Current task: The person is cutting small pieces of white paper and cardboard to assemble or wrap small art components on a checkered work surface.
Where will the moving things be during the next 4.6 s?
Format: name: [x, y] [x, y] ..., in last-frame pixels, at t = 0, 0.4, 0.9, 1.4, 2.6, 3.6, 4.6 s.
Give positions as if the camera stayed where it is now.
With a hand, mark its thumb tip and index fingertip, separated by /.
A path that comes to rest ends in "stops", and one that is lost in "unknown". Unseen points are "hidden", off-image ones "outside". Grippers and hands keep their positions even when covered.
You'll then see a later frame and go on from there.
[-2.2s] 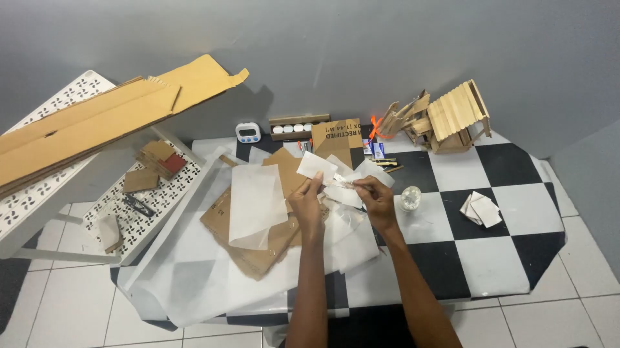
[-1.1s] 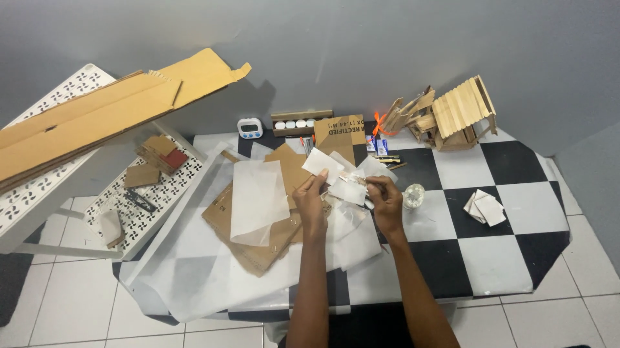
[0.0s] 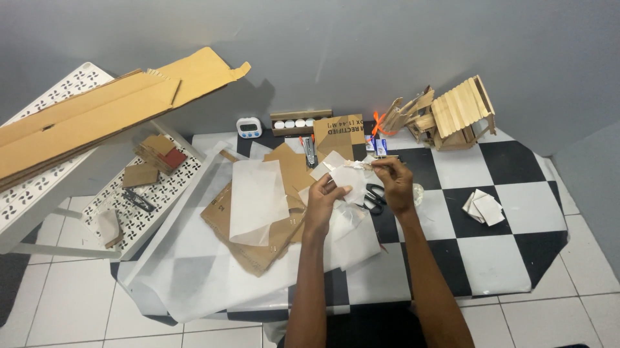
small white-faced cardboard piece: [349, 184] [350, 186] [354, 193] [349, 190] [331, 187] [327, 137] [352, 178]
wooden glue applicator stick: [370, 165] [375, 168] [373, 169] [377, 174] [417, 193] [424, 196] [424, 196]
small translucent white paper piece: [372, 168] [372, 168] [372, 168] [372, 168] [372, 168] [362, 170] [355, 177]
left hand: [352, 188]/[347, 170] [350, 190]/[347, 178] [353, 198]/[352, 187] [347, 193]/[346, 180] [330, 186]/[327, 179] [325, 138]/[323, 130] [344, 179]/[343, 173]
right hand: [376, 166]/[372, 163] [384, 169]/[379, 167] [383, 168]/[377, 170] [387, 174]/[381, 175] [422, 193]/[417, 190] [371, 186]/[373, 151] [367, 181]/[374, 175]

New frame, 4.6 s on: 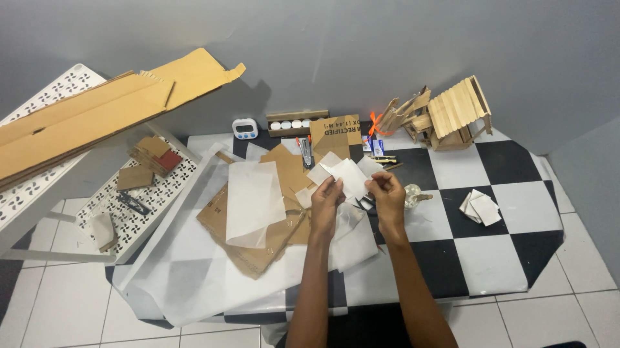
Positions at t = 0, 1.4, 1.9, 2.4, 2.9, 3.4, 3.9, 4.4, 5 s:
small white-faced cardboard piece: [350, 180] [350, 176] [348, 176] [348, 178] [356, 182] [340, 182] [337, 183] [343, 182] [351, 165]
small translucent white paper piece: [353, 179] [351, 175] [348, 175] [347, 177] [356, 180] [340, 182] [337, 183] [342, 182] [351, 165]
left hand: [342, 181]/[341, 174] [351, 186]/[335, 171] [348, 183]/[323, 162] [344, 185]/[326, 172] [355, 189]/[347, 173] [341, 196]/[329, 176] [340, 198]/[327, 179] [340, 194]/[329, 177] [344, 179]/[330, 153]
right hand: [365, 182]/[372, 177] [358, 184]/[365, 170] [365, 179]/[365, 170] [360, 189]/[367, 174] [366, 194]/[374, 179] [354, 191]/[355, 186] [352, 190]/[351, 189] [352, 189]/[350, 191] [361, 161]/[363, 156]

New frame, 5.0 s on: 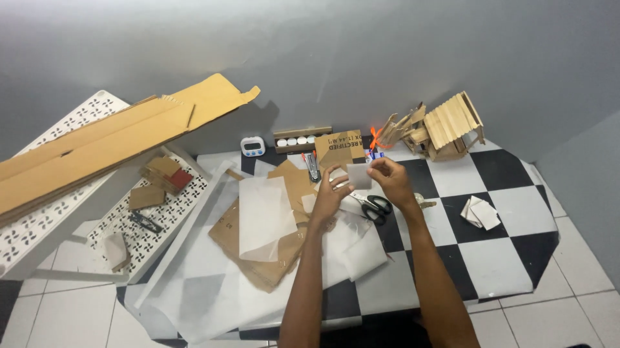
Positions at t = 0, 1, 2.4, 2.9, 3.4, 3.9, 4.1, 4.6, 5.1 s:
small white-faced cardboard piece: [358, 176] [342, 176] [353, 195] [353, 178] [350, 168] [351, 189] [356, 193] [356, 194] [359, 190]
small translucent white paper piece: [358, 176] hidden hidden [353, 177] [350, 168] [351, 189] [356, 193] [356, 194] [359, 190]
left hand: [353, 190]/[337, 165] [349, 189]/[341, 181] [352, 183]/[350, 180] [351, 180]/[340, 167] [344, 182]/[320, 166] [348, 180]/[343, 177] [355, 181]/[350, 179] [356, 180]/[353, 180] [361, 182]/[357, 181]
right hand: [367, 172]/[369, 167] [352, 188]/[352, 192] [357, 188]/[356, 184] [359, 182]/[360, 182] [365, 179]/[373, 157] [355, 189]/[355, 176] [358, 178]/[358, 173] [359, 178]/[358, 176] [365, 172]/[363, 174]

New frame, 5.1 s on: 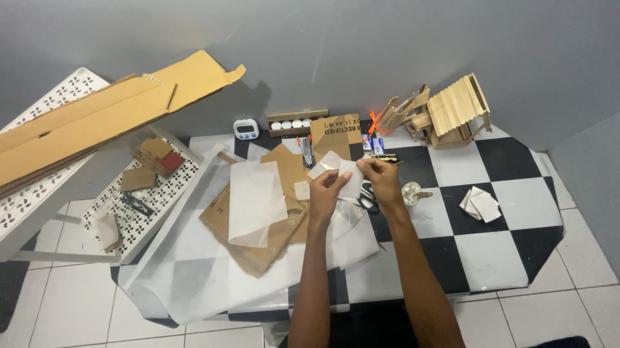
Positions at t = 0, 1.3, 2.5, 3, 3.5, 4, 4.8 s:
small white-faced cardboard piece: [350, 180] [349, 176] [327, 105] [328, 154] [329, 156] [331, 156] [335, 157]
black-handled scissors: [366, 196] [366, 196] [356, 194] [352, 194] [351, 194] [354, 194] [356, 194]
left hand: [351, 172]/[348, 171] [340, 177]/[345, 175] [333, 115]/[330, 112] [333, 165]/[328, 160] [338, 166]/[331, 160] [342, 166]/[336, 161] [345, 168]/[340, 162]
right hand: [357, 161]/[355, 163] [358, 177]/[367, 168] [363, 200]/[359, 179] [345, 214]/[345, 190] [348, 213]/[345, 195] stops

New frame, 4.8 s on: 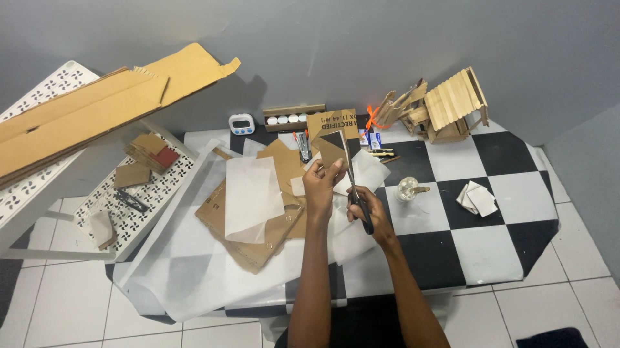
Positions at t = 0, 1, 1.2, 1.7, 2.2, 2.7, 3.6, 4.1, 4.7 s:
small white-faced cardboard piece: [332, 152] [331, 153] [337, 157] [336, 157] [341, 160] [347, 165] [347, 163] [326, 163] [322, 161]
black-handled scissors: [355, 189] [355, 190] [357, 188] [355, 188] [357, 186] [363, 183] [366, 180] [352, 187] [348, 190]
left hand: [343, 162]/[337, 157] [342, 163]/[336, 159] [347, 167]/[341, 161] [345, 167]/[339, 161] [349, 170]/[344, 163] [354, 173]/[350, 165] [348, 174]/[344, 166] [334, 166]/[327, 158] [336, 167]/[318, 155]
right hand: [349, 206]/[346, 190] [348, 207]/[347, 193] [350, 202]/[348, 189] [348, 204]/[348, 191] [348, 196]/[349, 187] [354, 191]/[352, 182] [357, 189]/[359, 181] [349, 202]/[344, 190] [344, 207]/[340, 193]

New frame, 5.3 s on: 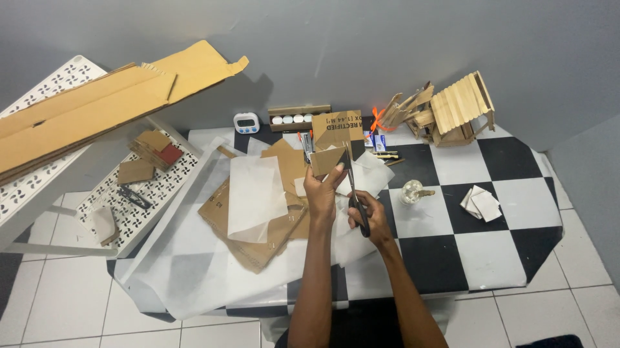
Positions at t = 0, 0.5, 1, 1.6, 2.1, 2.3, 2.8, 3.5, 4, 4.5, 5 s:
small white-faced cardboard piece: [328, 161] [334, 164] [335, 164] [338, 167] [330, 159] [330, 160] [334, 160] [341, 165] [340, 165] [345, 169] [349, 170]
left hand: [344, 167]/[325, 156] [349, 169]/[333, 159] [350, 169]/[335, 161] [351, 172]/[337, 162] [339, 167]/[335, 159] [340, 168]/[335, 159] [344, 166]/[338, 158] [351, 172]/[345, 162] [349, 173]/[343, 164] [354, 179]/[349, 167] [356, 180]/[352, 169]

